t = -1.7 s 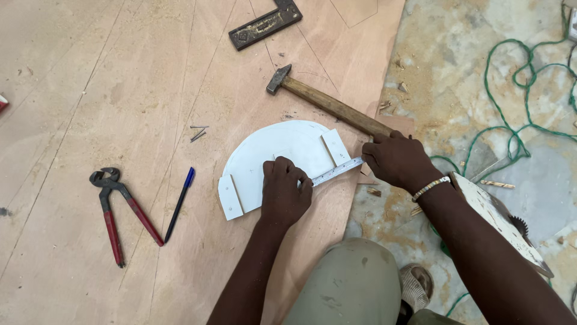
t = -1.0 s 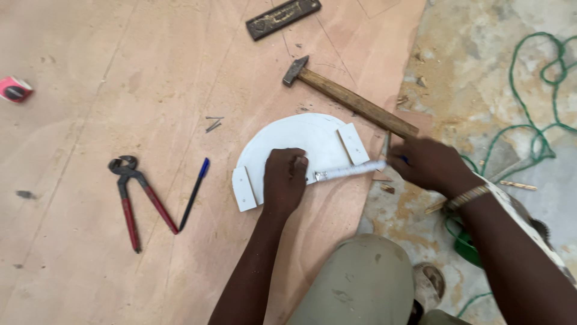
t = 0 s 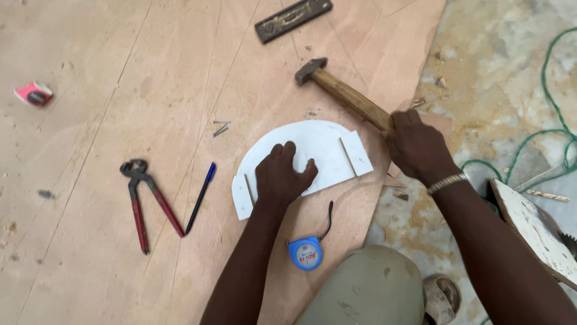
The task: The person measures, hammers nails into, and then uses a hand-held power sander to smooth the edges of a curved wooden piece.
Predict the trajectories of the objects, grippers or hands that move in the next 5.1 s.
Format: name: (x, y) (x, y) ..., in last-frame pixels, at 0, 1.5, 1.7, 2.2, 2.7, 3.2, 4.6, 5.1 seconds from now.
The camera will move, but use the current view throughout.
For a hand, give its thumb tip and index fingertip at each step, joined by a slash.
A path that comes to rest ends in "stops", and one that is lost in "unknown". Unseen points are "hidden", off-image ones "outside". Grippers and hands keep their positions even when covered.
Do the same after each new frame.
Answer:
wooden-handled hammer: (359, 104) (368, 280) (368, 283) (375, 280) (376, 262) (372, 262) (271, 321) (271, 321)
small white rectangular block: (303, 166) (306, 179) (306, 180) (305, 179) (300, 182) (265, 220) (301, 181) (300, 181)
left hand: (311, 164)/(293, 157) (300, 191)/(295, 158) (300, 191)/(295, 155) (300, 199)/(296, 159) (274, 184)/(281, 155) (271, 182)/(282, 165) (291, 184)/(308, 166) (295, 198)/(304, 157)
right hand: (385, 138)/(395, 123) (372, 296)/(371, 274) (374, 298)/(368, 284) (380, 299)/(375, 283) (386, 290)/(383, 267) (380, 295)/(392, 260) (313, 210)/(313, 179) (312, 201)/(315, 185)

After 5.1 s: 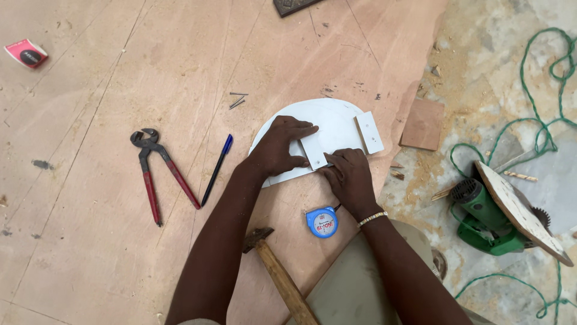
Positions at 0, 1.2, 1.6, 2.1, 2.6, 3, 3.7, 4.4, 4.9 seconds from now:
wooden-handled hammer: (284, 284) (339, 288) (367, 190) (371, 187) (391, 184) (388, 179) (371, 162) stops
small white rectangular block: (312, 151) (313, 154) (312, 154) (313, 155) (311, 151) (312, 151) (317, 161) stops
left hand: (306, 169)/(316, 128) (311, 156)/(317, 133) (311, 154)/(314, 128) (312, 156)/(314, 129) (308, 153)/(309, 125) (311, 146)/(309, 127) (310, 149)/(317, 143) (299, 151)/(327, 147) (305, 155)/(325, 143)
right hand: (322, 171)/(326, 155) outside/(346, 282) (366, 207)/(372, 170) (373, 202)/(372, 166) (386, 203)/(392, 164) (380, 191)/(393, 150) (368, 176)/(374, 143) (365, 175)/(371, 141) (371, 174)/(376, 140)

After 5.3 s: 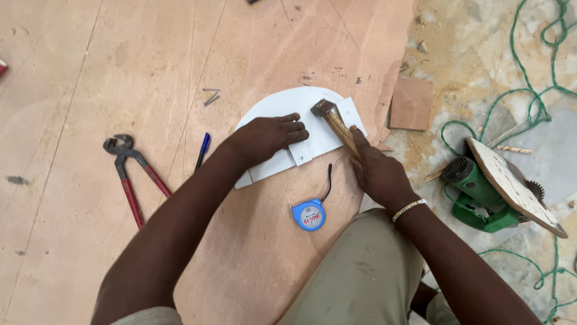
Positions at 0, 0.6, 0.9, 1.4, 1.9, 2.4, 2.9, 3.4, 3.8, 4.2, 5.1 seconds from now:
wooden-handled hammer: (353, 149) (353, 149) (367, 178) (359, 177) (367, 178) (366, 169) (383, 185) (363, 256) (321, 220) (335, 185) (312, 219)
blue tape measure with black strap: (308, 215) (308, 215) (308, 215) (308, 215) (308, 215) (308, 215) (308, 215) (308, 215) (300, 215) (325, 155) (329, 140)
white semicircular board: (302, 129) (302, 129) (302, 129) (302, 129) (302, 129) (302, 129) (302, 129) (287, 137) (250, 144) stops
small white rectangular block: (298, 150) (284, 154) (267, 155) (262, 154) (266, 149) (263, 149) (272, 145) (245, 190) (245, 190) (245, 190) (232, 150)
left hand: (284, 138)/(305, 133) (285, 138)/(304, 134) (286, 138)/(303, 137) (281, 143)/(303, 139) (284, 140)/(302, 138) (277, 143)/(302, 136) (273, 137)/(299, 130) (240, 143)/(231, 138) (219, 178)/(210, 170) (266, 179)/(243, 155) (274, 157)/(277, 134)
right hand: (352, 163)/(355, 128) (351, 163)/(354, 130) (362, 186)/(368, 148) (360, 193)/(355, 156) (361, 188)/(363, 150) (366, 190)/(361, 150) (372, 198)/(382, 157) (354, 240)/(351, 228) (293, 220)/(342, 190) (317, 181)/(347, 158) (305, 219)/(337, 189)

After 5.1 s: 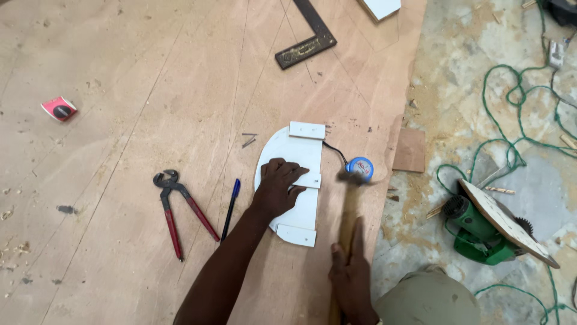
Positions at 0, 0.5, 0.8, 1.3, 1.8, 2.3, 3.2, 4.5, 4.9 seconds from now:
wooden-handled hammer: (345, 242) (366, 243) (358, 237) (330, 246) (337, 246) (376, 236) (497, 277) (392, 167) (377, 121)
small white rectangular block: (306, 180) (306, 177) (305, 180) (302, 184) (301, 187) (296, 181) (295, 181) (297, 184) (319, 170)
left hand: (304, 190)/(307, 169) (304, 190)/(307, 170) (304, 190)/(306, 168) (302, 193)/(303, 169) (302, 190)/(302, 169) (300, 189)/(300, 167) (287, 179)/(291, 162) (288, 184)/(286, 165) (287, 186)/(286, 167)
right hand: (339, 243)/(364, 214) (338, 249)/(356, 232) (341, 246)/(372, 224) (324, 241)/(351, 214) (329, 250)/(352, 224) (361, 237)/(361, 236) (376, 238)/(380, 230) (382, 155)/(383, 163) (363, 138)/(375, 110)

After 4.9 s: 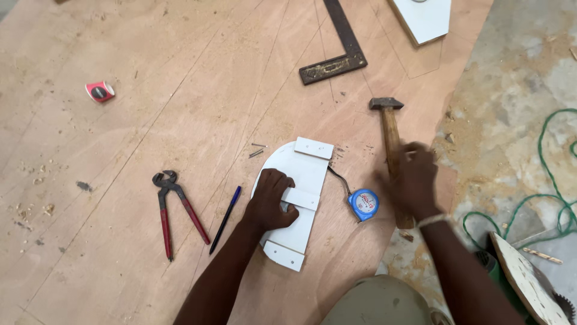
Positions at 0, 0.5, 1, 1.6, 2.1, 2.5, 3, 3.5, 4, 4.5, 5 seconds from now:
wooden-handled hammer: (394, 158) (391, 163) (391, 163) (391, 163) (391, 163) (391, 163) (391, 163) (391, 163) (391, 163) (403, 182) (355, 254)
blue tape measure with black strap: (364, 204) (348, 278) (347, 258) (364, 249) (407, 189) (404, 195) (401, 195) (399, 220) (267, 309) (277, 313) (277, 313)
white semicircular board: (292, 199) (293, 194) (310, 194) (315, 187) (315, 187) (315, 187) (315, 187) (315, 187) (308, 192) stops
small white rectangular block: (301, 199) (313, 203) stops
left hand: (288, 206)/(290, 187) (305, 162)/(295, 161) (337, 162)/(338, 148) (360, 250)/(346, 242) (345, 214)/(338, 213) (333, 214)/(332, 213) (330, 216)/(331, 214) (326, 233)/(326, 231) (284, 221)/(244, 197) (283, 216)/(256, 193) (283, 213)/(257, 193)
right hand: (379, 173)/(396, 146) (336, 293)/(327, 229) (351, 252)/(347, 242) (359, 264)/(358, 235) (395, 190)/(397, 182) (398, 196)/(402, 194) (395, 197)/(397, 192) (390, 224)/(394, 210) (279, 311)/(272, 281) (405, 212)/(408, 203) (358, 288)/(374, 250)

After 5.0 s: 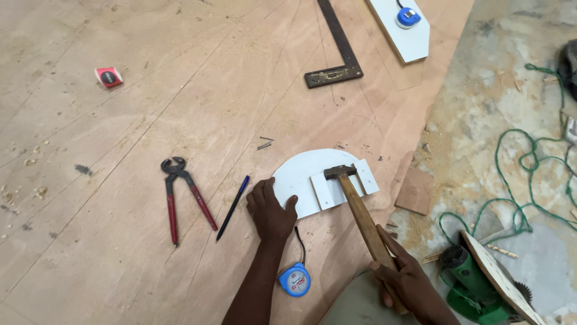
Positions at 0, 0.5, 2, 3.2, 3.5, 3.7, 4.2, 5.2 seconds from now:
wooden-handled hammer: (368, 230) (375, 229) (382, 221) (372, 221) (369, 228) (362, 215) (373, 227) (366, 218)
left hand: (294, 199)/(271, 179) (268, 151)/(264, 150) (317, 179)/(313, 166) (319, 178)/(307, 164) (317, 181)/(304, 167) (319, 181)/(302, 164) (319, 182)/(301, 166) (335, 212)/(322, 191)
right hand: (370, 261)/(380, 230) (371, 272)/(386, 240) (377, 271)/(397, 232) (382, 271)/(382, 223) (379, 276)/(386, 227) (373, 266)/(378, 219) (377, 266)/(380, 219) (377, 259)/(379, 213)

